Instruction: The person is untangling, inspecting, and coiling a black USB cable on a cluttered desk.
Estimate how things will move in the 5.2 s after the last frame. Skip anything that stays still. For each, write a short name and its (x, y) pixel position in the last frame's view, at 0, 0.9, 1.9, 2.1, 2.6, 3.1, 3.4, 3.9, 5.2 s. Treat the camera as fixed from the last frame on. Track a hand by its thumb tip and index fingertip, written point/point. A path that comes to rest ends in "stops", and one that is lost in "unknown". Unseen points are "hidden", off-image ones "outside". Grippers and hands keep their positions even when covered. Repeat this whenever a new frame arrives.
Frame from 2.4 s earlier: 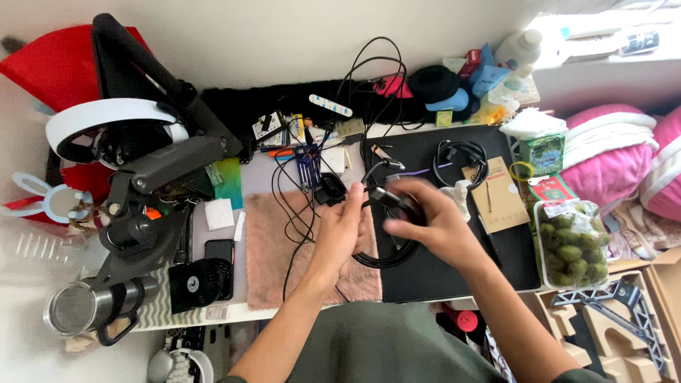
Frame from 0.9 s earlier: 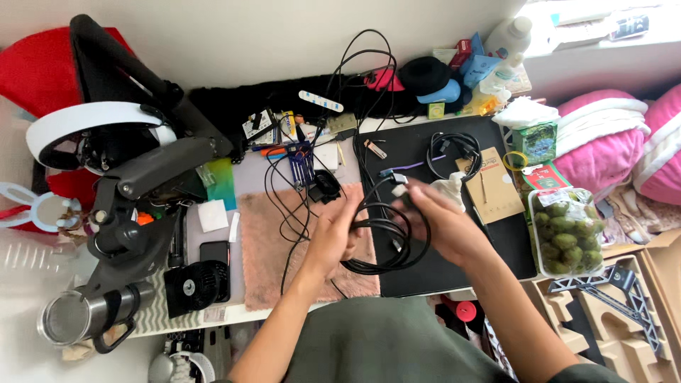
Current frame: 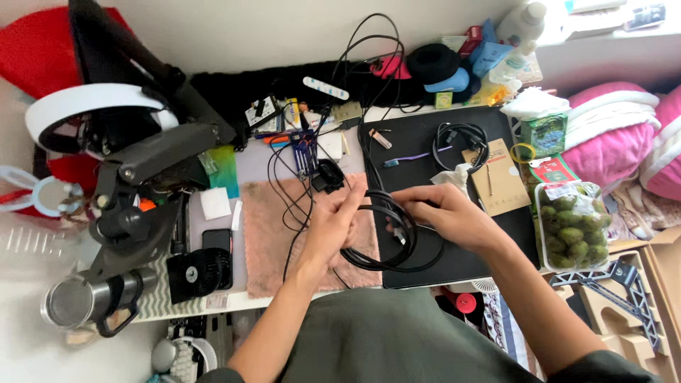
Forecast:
thick black coiled cable: (385, 232) (383, 247) (370, 226) (376, 229) (375, 226) (379, 228) (394, 233) (378, 222) (338, 191)
left hand: (367, 177)/(352, 222) (381, 206)/(368, 226) (348, 203)/(351, 198) (354, 206)/(362, 212) (350, 196)/(363, 216) (353, 183)/(359, 205) (370, 224)/(374, 230) (349, 221)/(351, 182) (286, 187)/(323, 185)
right hand: (404, 204)/(384, 196) (386, 220)/(380, 224) (396, 206)/(431, 164) (404, 196)/(427, 163) (418, 185)/(401, 189) (421, 186)/(388, 220) (416, 183)/(403, 188) (413, 195)/(401, 185) (475, 189)/(452, 194)

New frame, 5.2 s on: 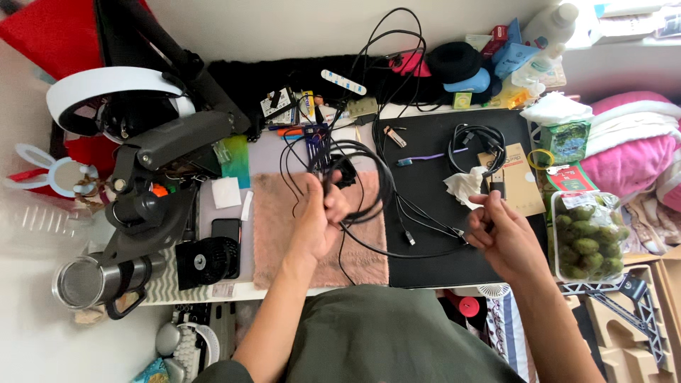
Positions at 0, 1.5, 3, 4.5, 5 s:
thick black coiled cable: (353, 186) (392, 229) (395, 253) (448, 247) (480, 183)
left hand: (302, 179)/(339, 179) (367, 202)/(381, 222) (394, 194)/(385, 234) (446, 202)/(448, 232) (472, 147)/(475, 160)
right hand: (495, 193)/(470, 196) (413, 203)/(412, 178) (405, 230)/(403, 240) (467, 212)/(465, 204) (510, 150)/(504, 150)

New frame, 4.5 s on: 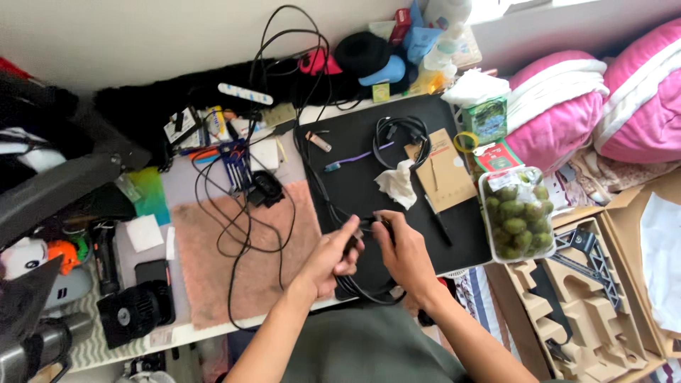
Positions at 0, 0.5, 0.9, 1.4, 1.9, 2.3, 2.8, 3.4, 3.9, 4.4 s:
thick black coiled cable: (369, 261) (400, 183) (411, 138) (414, 128) stops
thin black cable with split plugs: (328, 202) (328, 202) (328, 202) (328, 202) (336, 208) (343, 230) (343, 230) (343, 230) (342, 231) (346, 221)
thin black USB cable: (346, 240) (346, 240) (346, 240) (334, 227) (314, 227) (291, 231) (303, 242) stops
left hand: (357, 215)/(365, 246) (382, 148)/(390, 161) (362, 196)/(362, 192) (338, 231)/(325, 220) (317, 249)/(313, 241) (298, 253)/(290, 242) (345, 246)/(334, 242) (328, 252)/(328, 250) (296, 260)/(299, 251) (291, 254)/(292, 248)
right hand: (377, 224)/(377, 214) (420, 146)/(418, 145) (433, 111)/(431, 115) (365, 223)/(363, 204) (364, 225)/(363, 219) (348, 221)/(348, 216) (396, 244)/(393, 234) (402, 257)/(396, 249) (379, 261)/(385, 249) (390, 244)/(396, 244)

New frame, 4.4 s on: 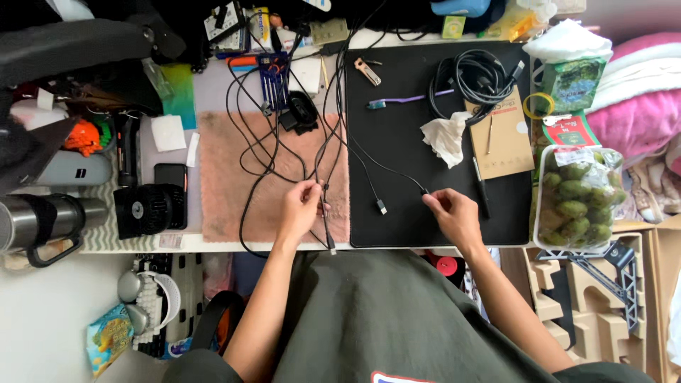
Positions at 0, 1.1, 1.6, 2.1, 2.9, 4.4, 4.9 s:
long thick black cable: (256, 183) (257, 190) (241, 190) (278, 141) (317, 192) (305, 171) (311, 182)
crumpled white wipe: (446, 137) (446, 137) (446, 137) (446, 137) (445, 139) (369, 191) (390, 181)
left hand: (318, 186)/(319, 181) (249, 224)/(227, 222) (232, 191)/(241, 200) (214, 147)/(247, 137) (381, 225)/(386, 216) (368, 160)/(366, 161) (385, 173)/(378, 174)
right hand: (424, 200)/(430, 202) (377, 217)/(383, 211) (335, 211)/(332, 199) (375, 180)/(350, 182) (467, 139)/(468, 143) (379, 218)/(377, 223) (391, 185)/(394, 205)

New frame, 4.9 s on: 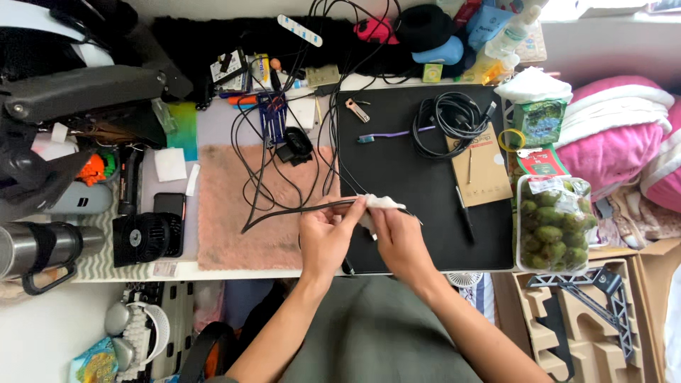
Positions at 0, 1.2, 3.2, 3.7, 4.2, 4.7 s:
long thick black cable: (303, 210) (322, 213) (285, 214) (357, 210) (404, 178) (436, 212)
crumpled white wipe: (378, 209) (342, 250) (308, 103) (413, 153) (399, 185) (442, 197)
thin black cable with split plugs: (349, 176) (349, 176) (349, 176) (349, 176) (349, 176) (370, 178)
left hand: (370, 199)/(363, 200) (365, 298)/(360, 280) (226, 333)/(244, 314) (323, 264)/(305, 283) (377, 182)/(382, 194) (333, 122)/(345, 135)
right hand: (376, 211)/(380, 230) (339, 259)/(339, 283) (299, 98)/(276, 83) (410, 143)/(401, 137) (407, 180)/(395, 174) (458, 178)/(458, 176)

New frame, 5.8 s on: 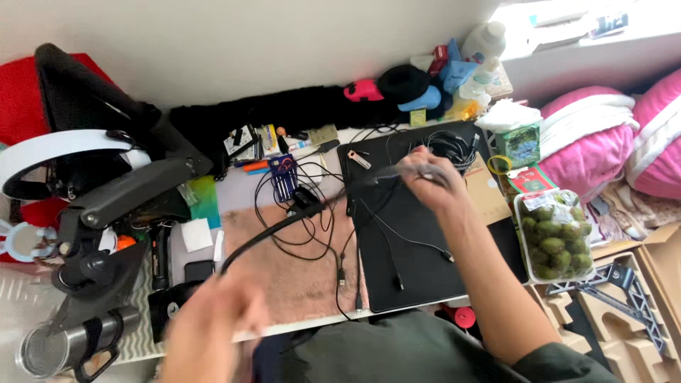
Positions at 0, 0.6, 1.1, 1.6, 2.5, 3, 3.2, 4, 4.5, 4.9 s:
long thick black cable: (309, 211) (382, 212) (350, 242) (374, 237) (385, 252) (368, 230) (368, 241) (368, 226) (337, 222) (249, 208)
crumpled white wipe: (420, 172) (399, 194) (413, 179) (437, 176) (430, 197) (427, 206) stops
left hand: (258, 276)/(264, 257) (401, 235)/(379, 213) unknown
right hand: (415, 154)/(429, 156) (412, 151)/(402, 155) (414, 162)/(413, 157) (467, 130)/(439, 127) (410, 178)/(429, 213) (436, 200)/(439, 188) (432, 204)/(438, 175) (390, 260)/(392, 253) (361, 231)/(350, 203) (424, 298)/(427, 318)

